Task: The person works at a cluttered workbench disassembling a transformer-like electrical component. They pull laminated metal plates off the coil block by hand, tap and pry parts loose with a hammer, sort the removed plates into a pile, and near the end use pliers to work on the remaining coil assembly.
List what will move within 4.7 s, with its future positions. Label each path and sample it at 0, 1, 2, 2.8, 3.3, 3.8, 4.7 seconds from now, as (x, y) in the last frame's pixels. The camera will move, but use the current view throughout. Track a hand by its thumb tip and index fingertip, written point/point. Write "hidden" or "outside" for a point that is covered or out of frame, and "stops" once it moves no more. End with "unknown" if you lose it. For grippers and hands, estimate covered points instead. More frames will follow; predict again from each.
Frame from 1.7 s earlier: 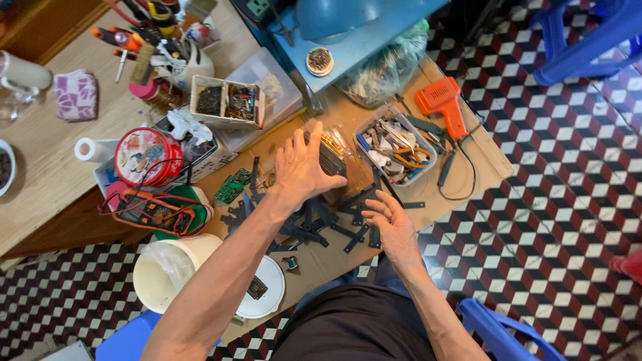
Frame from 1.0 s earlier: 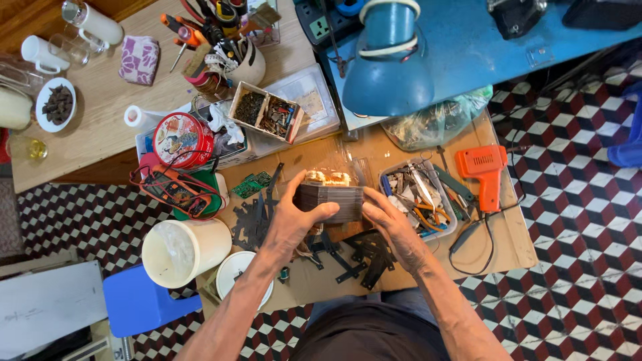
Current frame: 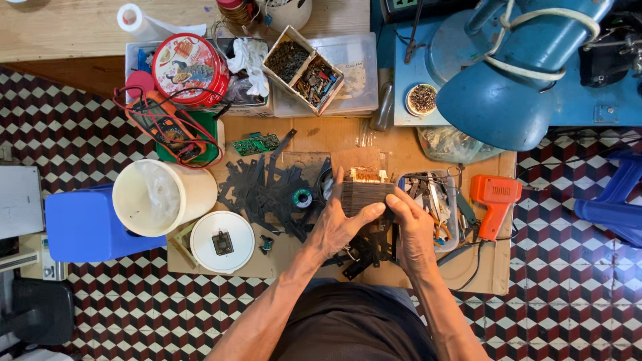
transformer with laminated core and copper coil: (366, 197) (368, 195) (355, 193) (356, 192) (352, 186) (358, 189) (349, 190)
left hand: (377, 211)/(336, 172) (358, 220)/(341, 174) (355, 218)/(360, 170) (355, 213)/(363, 171) (352, 213)/(341, 154) (360, 178)/(348, 171) (358, 182)/(335, 160)
right hand: (394, 197)/(390, 188) (391, 196)/(387, 183) (371, 198)/(374, 183) (383, 183)/(381, 181) (381, 178)/(380, 181) (419, 203)/(416, 192) (415, 263)/(413, 272)

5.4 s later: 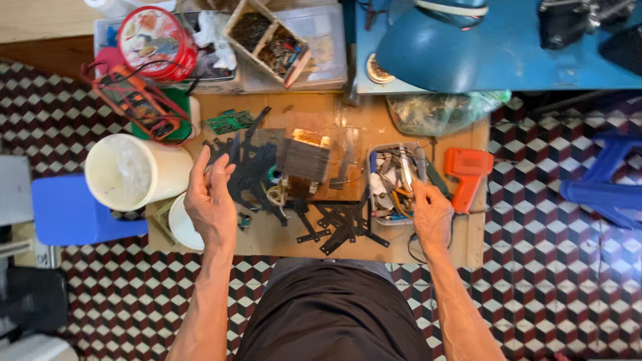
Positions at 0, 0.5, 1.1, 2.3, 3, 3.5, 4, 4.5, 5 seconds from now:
hammer with dark wooden handle: hidden hidden hidden hidden (472, 137) (466, 142) (550, 254) (515, 247) (462, 236)
left hand: (219, 167)/(208, 151) (228, 208)/(241, 207) (313, 252)/(321, 236) (532, 239)/(525, 233) (499, 147)/(485, 150) (479, 157)/(467, 156) (549, 272)/(558, 272) (466, 307)/(457, 280) (300, 229)/(261, 212)
right hand: (422, 183)/(421, 184) (366, 194)/(365, 176) (388, 286)/(409, 265) (571, 268)/(569, 255) (504, 231)/(497, 226) (522, 248)/(514, 242) (568, 239)/(547, 240) (542, 190)/(536, 185) (440, 248)/(443, 247)

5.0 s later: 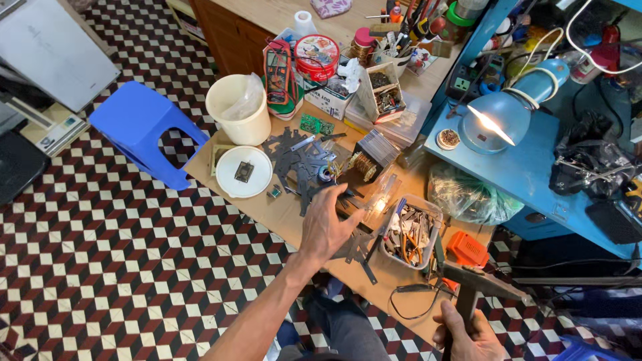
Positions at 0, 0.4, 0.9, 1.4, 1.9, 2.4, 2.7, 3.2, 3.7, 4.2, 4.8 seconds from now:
transformer with laminated core and copper coil: (373, 155) (373, 155) (372, 177) (374, 187) (376, 185) (375, 183) (375, 183) (375, 183) (377, 184) (376, 183) (376, 194)
hammer with dark wooden handle: (465, 306) (397, 232) (377, 231) (385, 247) (377, 248) (377, 254) (371, 257) (374, 257) (396, 197) (394, 203) (403, 213)
left hand: (362, 212)/(343, 184) (379, 146)/(363, 132) (374, 159)/(367, 166) (339, 178)/(363, 156) (354, 184)/(377, 156) (329, 190)/(336, 178) (340, 191)/(354, 172) (342, 186)/(354, 175) (374, 166)/(377, 158) (374, 164)/(376, 160) (384, 175)/(371, 168)
right hand: (445, 304)/(445, 310) (415, 208)/(409, 213) (393, 206)/(386, 206) (403, 225)/(394, 228) (391, 226)/(383, 224) (393, 232)/(386, 228) (385, 233)/(378, 230) (386, 230)/(379, 227) (389, 194)/(408, 181) (387, 202)/(406, 187) (394, 212)/(415, 201)

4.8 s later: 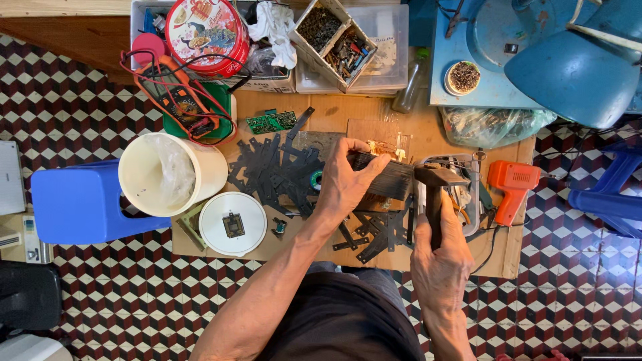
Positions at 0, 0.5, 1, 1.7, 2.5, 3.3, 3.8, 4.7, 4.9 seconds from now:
transformer with laminated core and copper coil: (383, 175) (381, 178) (381, 182) (382, 185) (376, 187) (369, 178) (365, 177) (357, 176) (356, 177)
hammer with dark wooden handle: (434, 209) (420, 224) (418, 231) (418, 236) (417, 240) (421, 230) (397, 200) (405, 197) (405, 197)
small brown wooden board: (374, 145) (374, 145) (374, 145) (374, 145) (374, 145) (380, 154) (383, 156) (374, 154) (374, 154)
left hand: (386, 160)/(363, 151) (372, 165)/(362, 152) (362, 166)/(359, 157) (370, 169)/(361, 161) (376, 180)/(358, 159) (379, 205)/(361, 130) (361, 208)/(372, 131) (373, 188)/(351, 148) (372, 189)/(349, 150)
right hand: (425, 218)/(445, 190) (408, 236)/(426, 208) (409, 237)/(424, 216) (407, 240)/(420, 219) (406, 245)/(419, 226) (417, 239)/(425, 220) (391, 207)/(405, 190) (385, 201)/(382, 194) (384, 202)/(380, 196)

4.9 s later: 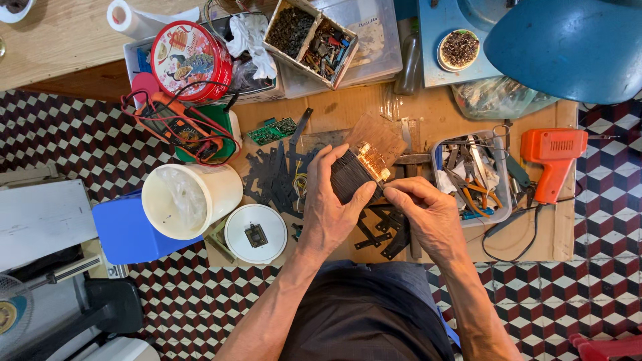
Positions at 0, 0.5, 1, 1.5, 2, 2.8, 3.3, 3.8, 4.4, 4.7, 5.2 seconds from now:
transformer with laminated core and copper coil: (357, 173) (355, 174) (353, 175) (352, 174) (363, 169) (365, 163) stops
hammer with dark wooden handle: (412, 195) (412, 195) (412, 195) (412, 195) (410, 183) (429, 213) (351, 213) (327, 228) (271, 250) (248, 253) (232, 315)
left hand: (372, 186)/(341, 148) (370, 187)/(341, 149) (367, 189)/(338, 151) (365, 187)/(337, 149) (393, 207)/(343, 137) (393, 183)/(347, 127) stops
right hand: (391, 196)/(388, 189) (388, 196)/(386, 188) (385, 197)/(385, 187) (384, 194)/(383, 187) (404, 197)/(418, 182) (433, 205)/(443, 203) (393, 193)/(401, 160) (397, 200)/(411, 167) (389, 198)/(398, 166) (386, 194)/(393, 162) (412, 217)/(424, 184)

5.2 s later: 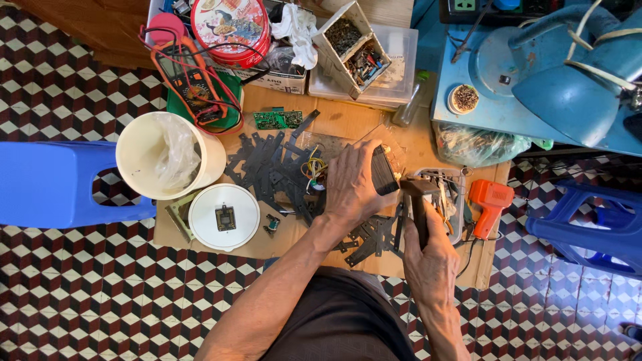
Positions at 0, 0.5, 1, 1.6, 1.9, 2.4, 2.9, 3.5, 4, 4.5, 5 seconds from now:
transformer with laminated core and copper coil: (380, 170) (374, 180) (363, 169) stops
hammer with dark wooden handle: (419, 216) (442, 238) (432, 213) (414, 218) stops
clear crumpled plastic bag: (176, 154) (176, 154) (176, 154) (176, 154) (176, 154) (176, 154) (176, 154) (166, 131) (137, 159) (176, 161) (186, 165)
left hand: (402, 193)/(378, 140) (378, 225)/(392, 174) (383, 228)/(382, 170) (279, 173)/(263, 164) (281, 164)/(277, 165) (269, 156)/(273, 160) (286, 176)/(272, 169) (183, 149)/(152, 136) (86, 159)/(108, 150) (211, 201)/(213, 183) (155, 144)/(160, 144)
right hand: (411, 223)/(425, 200) (430, 243)/(445, 235) (423, 218)/(439, 210) (395, 244)/(410, 229) (384, 248)/(398, 232) (380, 253)/(394, 236) (379, 252)/(393, 236) (297, 237)/(299, 223) (224, 183)/(228, 178) (199, 144)/(201, 129) (189, 130)/(190, 125)

